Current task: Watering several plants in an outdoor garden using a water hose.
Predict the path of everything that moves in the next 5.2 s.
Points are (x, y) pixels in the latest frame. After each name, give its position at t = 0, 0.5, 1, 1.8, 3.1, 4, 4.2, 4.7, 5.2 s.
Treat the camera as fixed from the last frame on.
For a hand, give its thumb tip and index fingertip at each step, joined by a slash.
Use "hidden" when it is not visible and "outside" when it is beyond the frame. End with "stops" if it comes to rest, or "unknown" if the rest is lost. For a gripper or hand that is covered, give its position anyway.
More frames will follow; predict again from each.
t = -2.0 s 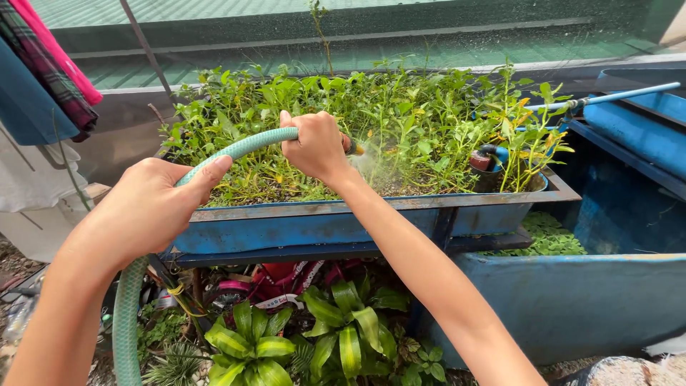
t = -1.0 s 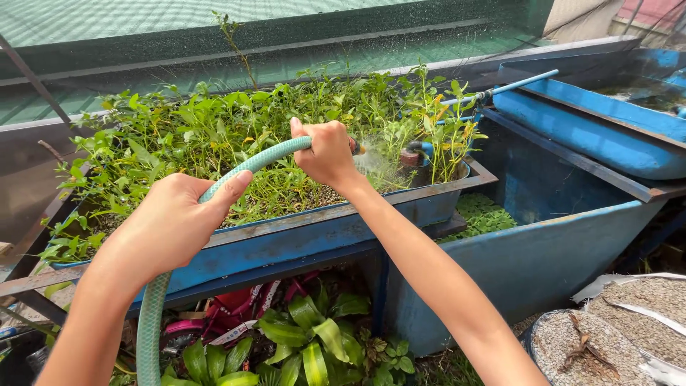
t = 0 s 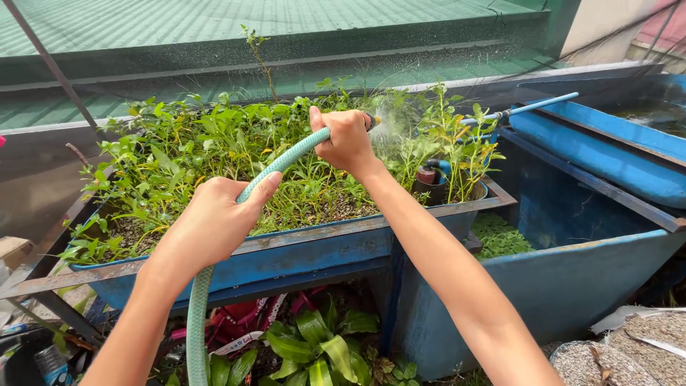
green garden hose with yellow spray nozzle: (289, 157) (272, 195) (198, 357) outside outside outside outside outside outside
left hand: (275, 180)/(238, 229) (265, 232)/(232, 300) outside outside outside outside outside outside outside
right hand: (311, 110)/(326, 137) (286, 137)/(308, 163) (188, 268)/(225, 280) outside outside outside outside outside outside

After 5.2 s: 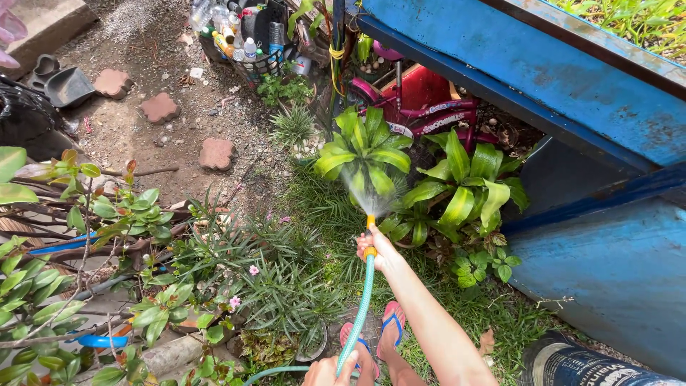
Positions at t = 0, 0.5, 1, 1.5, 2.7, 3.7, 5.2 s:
green garden hose with yellow spray nozzle: (366, 298) (371, 279) (377, 282) (389, 257) (373, 285) (395, 301) (323, 250)
left hand: (354, 356)/(352, 363) (357, 336)/(353, 342) (363, 324)/(355, 342) (378, 288)/(371, 311) (362, 313)/(347, 339) (377, 322)/(352, 327) (312, 285)/(308, 311)
right hand: (372, 221)/(363, 233) (379, 201)/(370, 213) (387, 211)/(379, 223) (397, 194)/(395, 210) (369, 233)/(370, 245) (410, 250)/(407, 262) (311, 189)/(315, 198)

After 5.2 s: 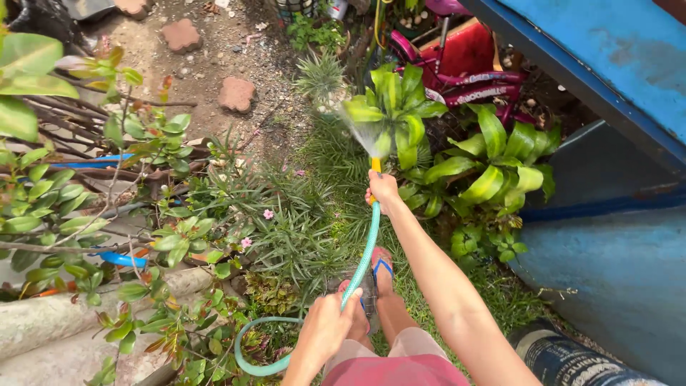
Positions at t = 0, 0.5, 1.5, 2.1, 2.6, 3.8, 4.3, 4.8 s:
green garden hose with yellow spray nozzle: (370, 247) (381, 209) (393, 182) (394, 187) (401, 191) (406, 196) (406, 205) (365, 236)
left hand: (358, 293)/(344, 317) (379, 238)/(366, 265) (387, 195)/(383, 223) (389, 193)/(383, 220) (399, 208)/(391, 231) (398, 211)/(389, 230) (400, 228)/(388, 241) (360, 286)/(359, 295)
right hand: (369, 169)/(369, 180) (374, 144)/(376, 159) (392, 132)/(385, 141) (393, 148)/(390, 157) (395, 148)/(393, 153) (407, 149)/(405, 162) (388, 162)/(392, 175) (333, 172)/(339, 185)

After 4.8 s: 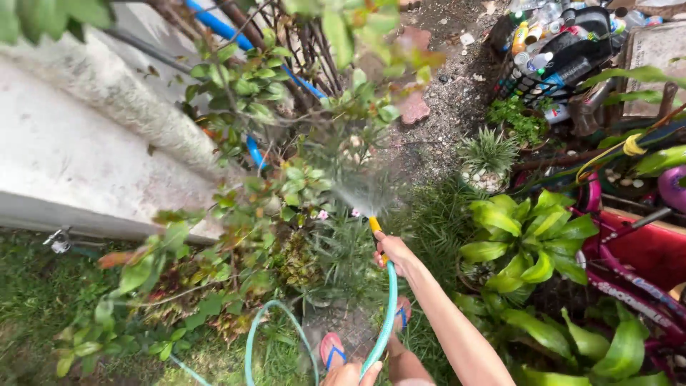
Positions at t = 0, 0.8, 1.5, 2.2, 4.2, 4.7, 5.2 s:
green garden hose with yellow spray nozzle: (390, 311) (361, 325) (367, 328) (384, 338) outside outside outside
left hand: (370, 368)/(366, 375) (341, 384)/(342, 383) outside outside unknown
right hand: (377, 229)/(378, 243) (359, 240)/(360, 255) (356, 245)/(357, 262) (356, 239)/(360, 251) outside outside/(79, 325) (107, 263)/(167, 251)

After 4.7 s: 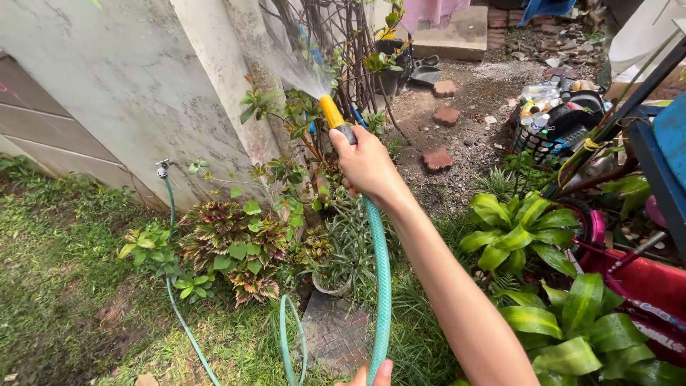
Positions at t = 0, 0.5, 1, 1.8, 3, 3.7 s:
green garden hose with yellow spray nozzle: (384, 279) (411, 261) (426, 261) (422, 257) (360, 290) (330, 259)
right hand: (331, 134)/(337, 148) (362, 127)/(364, 141) (397, 151)/(396, 163) (380, 159)/(379, 169) (324, 220)/(329, 229) (298, 196)/(302, 204)

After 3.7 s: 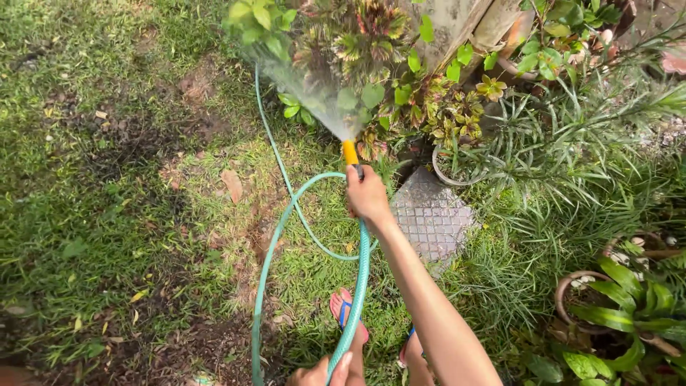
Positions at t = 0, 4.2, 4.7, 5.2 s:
green garden hose with yellow spray nozzle: (361, 283) outside outside outside
right hand: (350, 167)/(351, 177) outside outside outside

